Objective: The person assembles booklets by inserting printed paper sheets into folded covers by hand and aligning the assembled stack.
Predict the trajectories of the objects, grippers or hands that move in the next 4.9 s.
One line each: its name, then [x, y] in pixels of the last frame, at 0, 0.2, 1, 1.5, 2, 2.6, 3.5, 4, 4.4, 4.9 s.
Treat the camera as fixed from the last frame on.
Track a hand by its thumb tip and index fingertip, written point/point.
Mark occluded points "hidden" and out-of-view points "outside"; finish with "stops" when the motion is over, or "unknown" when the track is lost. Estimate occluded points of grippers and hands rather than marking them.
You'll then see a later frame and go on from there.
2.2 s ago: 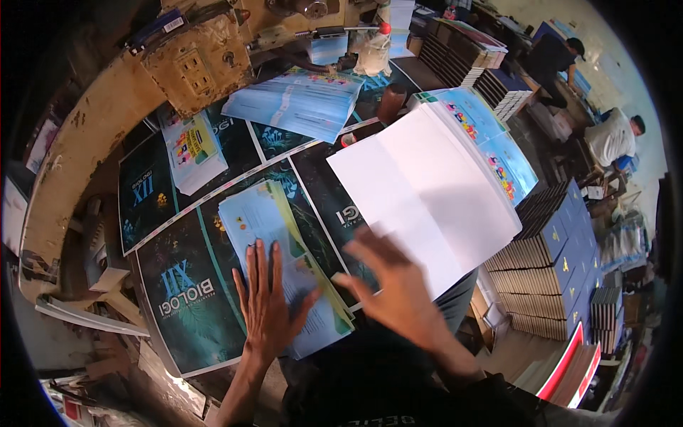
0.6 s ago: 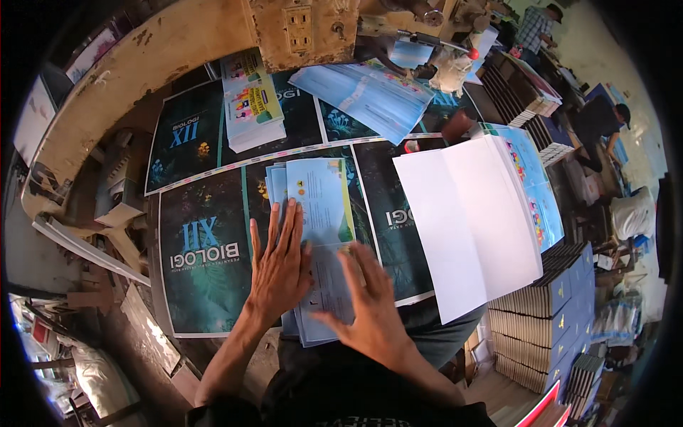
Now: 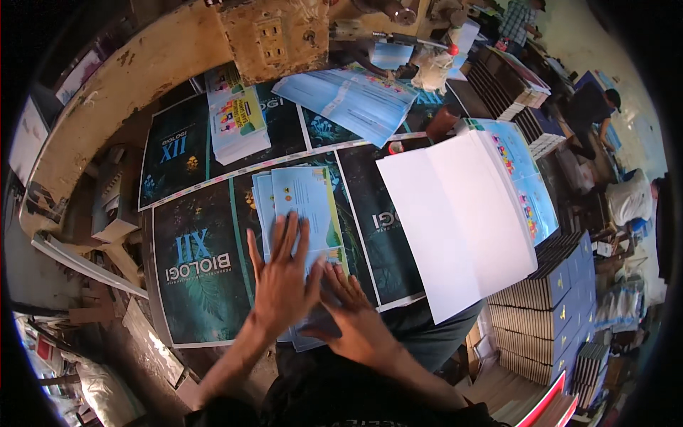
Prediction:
folded blue printed cover sheet: [454, 221] [454, 221] [409, 219] [306, 261] hidden hidden hidden hidden hidden hidden
folded blue printed cover sheet: hidden hidden [473, 213] [473, 213] [306, 263] [311, 257] hidden hidden hidden hidden
left hand: [314, 258]/[297, 219] [343, 293]/[292, 234] [334, 291]/[301, 236] [345, 306]/[297, 234] [315, 268]/[277, 223] [326, 286]/[288, 226] [306, 265]/[284, 223] [284, 200]/[267, 166] [312, 266]/[295, 220] [331, 291]/[300, 235]
right hand: [310, 329]/[316, 278] [395, 276]/[419, 244] [416, 283]/[416, 256] [426, 258]/[442, 238] [342, 272]/[353, 278] [342, 268]/[349, 242] [323, 302]/[344, 251] [310, 359]/[303, 288] [323, 347]/[311, 297] [441, 257]/[445, 242]

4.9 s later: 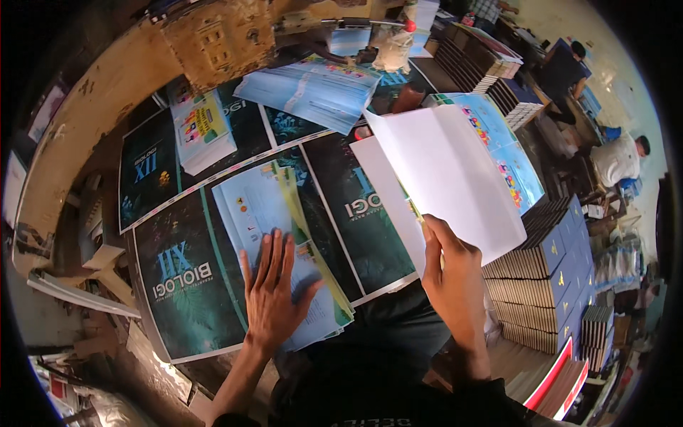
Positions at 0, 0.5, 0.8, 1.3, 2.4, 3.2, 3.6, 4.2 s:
folded blue printed cover sheet: [432, 187] [286, 259] [286, 259] hidden hidden hidden hidden hidden
folded blue printed cover sheet: hidden [439, 194] [410, 198] [326, 242] hidden hidden hidden hidden
folded blue printed cover sheet: hidden hidden hidden hidden [433, 198] [433, 198] [397, 194] [292, 255]
folded blue printed cover sheet: hidden hidden hidden hidden hidden hidden [467, 188] [432, 203]
left hand: [318, 287]/[281, 234] [326, 290]/[278, 233] [316, 286]/[278, 233] [305, 268]/[265, 228] [292, 265]/[265, 229] [315, 284]/[267, 237] [313, 284]/[272, 235] [326, 290]/[284, 231]
right hand: [422, 239]/[424, 224] [391, 238]/[413, 210] [412, 238]/[412, 232] [357, 247]/[360, 242] [310, 290]/[320, 242] [350, 281]/[370, 235] [405, 251]/[405, 233] [421, 238]/[430, 220]

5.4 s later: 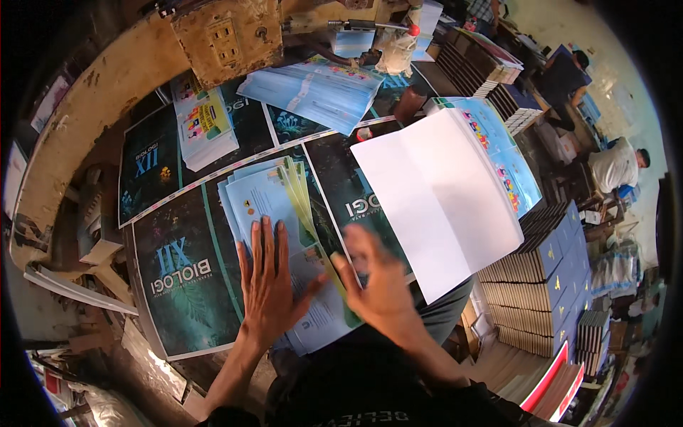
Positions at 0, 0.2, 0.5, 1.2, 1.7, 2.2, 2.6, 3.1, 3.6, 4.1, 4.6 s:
folded blue printed cover sheet: [434, 200] [434, 196] [336, 223] [283, 252] [274, 250] [282, 243] hidden hidden hidden hidden hidden
folded blue printed cover sheet: hidden hidden [437, 199] [437, 199] [437, 199] [439, 193] [320, 228] [285, 250] hidden hidden hidden
folded blue printed cover sheet: hidden hidden hidden hidden hidden hidden [437, 193] [433, 200] [277, 256] [278, 250] [286, 245]
left hand: [319, 276]/[279, 225] [325, 280]/[277, 227] [303, 266]/[261, 216] [263, 194]/[248, 165] [235, 202]/[210, 176] [308, 271]/[278, 227] [297, 268]/[257, 218] [312, 271]/[291, 230] [286, 256]/[261, 215] [250, 199]/[231, 171] [319, 287]/[280, 236]
right hand: [344, 263]/[355, 234] [407, 238]/[422, 214] [380, 246]/[376, 231] [288, 339]/[294, 275] [293, 339]/[293, 275] [401, 243]/[422, 218] [361, 264]/[359, 234] [409, 241]/[426, 219] [311, 274]/[324, 237] [282, 332]/[292, 269] [381, 251]/[418, 212]

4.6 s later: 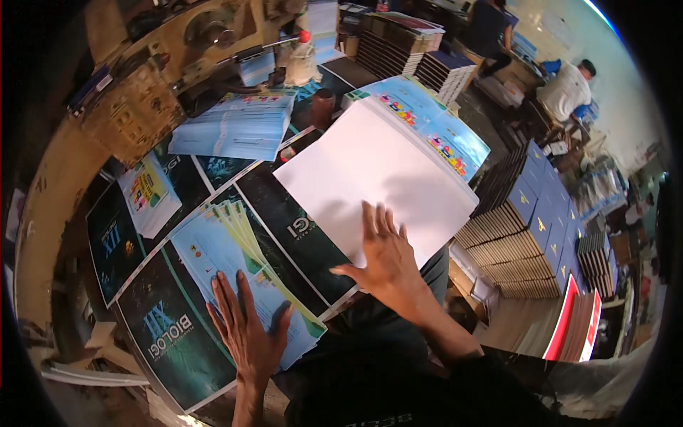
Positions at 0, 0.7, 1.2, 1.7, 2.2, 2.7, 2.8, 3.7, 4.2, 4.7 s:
folded blue printed cover sheet: hidden [369, 194] [268, 267] [253, 288] hidden hidden hidden hidden hidden hidden
folded blue printed cover sheet: hidden hidden [361, 195] [362, 191] [245, 288] hidden hidden hidden hidden hidden
folded blue printed cover sheet: hidden hidden hidden hidden [368, 192] [273, 261] [257, 284] [235, 285] [236, 297] [236, 297]
left hand: [289, 311]/[237, 277] [275, 299]/[229, 266] [264, 296]/[216, 258] [276, 300]/[239, 266] [260, 295]/[233, 263] [262, 287]/[216, 248] [257, 287]/[220, 252] [207, 241]/[188, 223] [257, 304]/[225, 274] [268, 309]/[238, 280]
right hand: [331, 262]/[355, 213] [304, 274]/[308, 240] [315, 273]/[304, 253] [360, 236]/[365, 213] [295, 269]/[307, 227] [316, 269]/[308, 246] [293, 296]/[287, 263] [287, 358]/[254, 316] [306, 361]/[269, 321] [367, 228]/[371, 220]

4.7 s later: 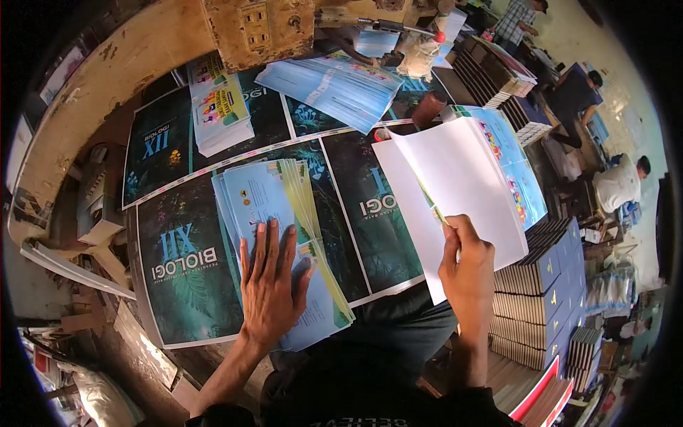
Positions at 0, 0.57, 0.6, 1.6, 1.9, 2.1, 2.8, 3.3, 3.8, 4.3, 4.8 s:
folded blue printed cover sheet: [454, 203] [351, 224] [335, 234] hidden hidden hidden hidden hidden hidden hidden hidden
folded blue printed cover sheet: hidden hidden hidden [453, 202] [447, 197] [334, 249] [299, 254] hidden hidden hidden hidden
folded blue printed cover sheet: hidden hidden hidden hidden hidden [455, 205] [443, 199] [341, 230] [293, 257] [294, 249] [282, 247]
left hand: [307, 272]/[290, 231] [306, 269]/[270, 214] [304, 269]/[258, 211] [324, 285]/[278, 218] [322, 286]/[286, 224] [324, 270]/[272, 203] [313, 269]/[291, 226] [309, 257]/[269, 200] [283, 232]/[263, 194] [261, 203]/[249, 171] [299, 263]/[278, 226]
right hand: [439, 234]/[446, 228] [383, 249]/[393, 224] [361, 252]/[370, 225] [380, 239]/[398, 211] [431, 238]/[434, 218] [360, 256]/[357, 233] [440, 234]/[440, 230] [372, 244]/[376, 223] [299, 332]/[308, 267] [289, 360]/[286, 282] [300, 344]/[299, 268]

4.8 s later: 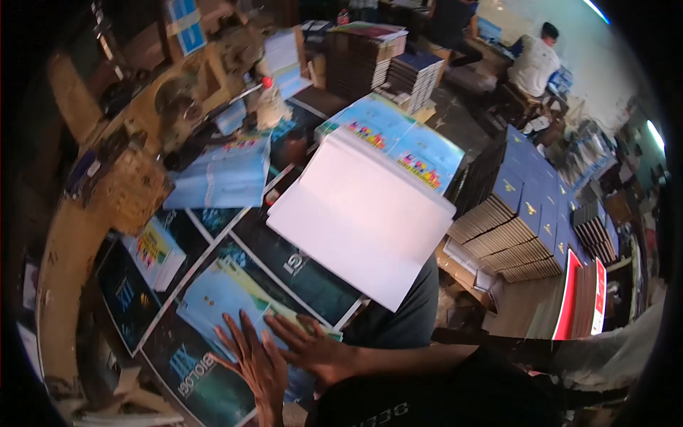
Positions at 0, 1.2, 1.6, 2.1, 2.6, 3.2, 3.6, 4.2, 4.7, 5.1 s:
folded blue printed cover sheet: [361, 213] [361, 213] [277, 285] [257, 326] [248, 323] [252, 330] hidden hidden hidden hidden
folded blue printed cover sheet: hidden hidden [360, 214] [360, 214] [360, 214] [331, 221] [265, 328] hidden hidden hidden
folded blue printed cover sheet: hidden hidden hidden hidden hidden hidden [350, 216] [260, 319] hidden hidden
folded blue printed cover sheet: hidden hidden hidden hidden hidden hidden hidden [352, 221] [279, 281] [255, 327]
left hand: [266, 335]/[239, 315] [280, 333]/[237, 312] [265, 332]/[222, 307] [256, 325]/[223, 306] [261, 323]/[226, 303] [285, 332]/[241, 309] [281, 332]/[237, 311] [270, 326]/[217, 304] [270, 322]/[228, 307] [259, 321]/[226, 303]
right hand: [310, 389]/[271, 337] [329, 288]/[338, 240] [309, 292]/[296, 277] [297, 388]/[272, 333] [295, 380]/[275, 336] [349, 270]/[336, 250] [313, 296]/[311, 270] [293, 312]/[299, 308] [298, 285]/[288, 264] [302, 379]/[275, 326]

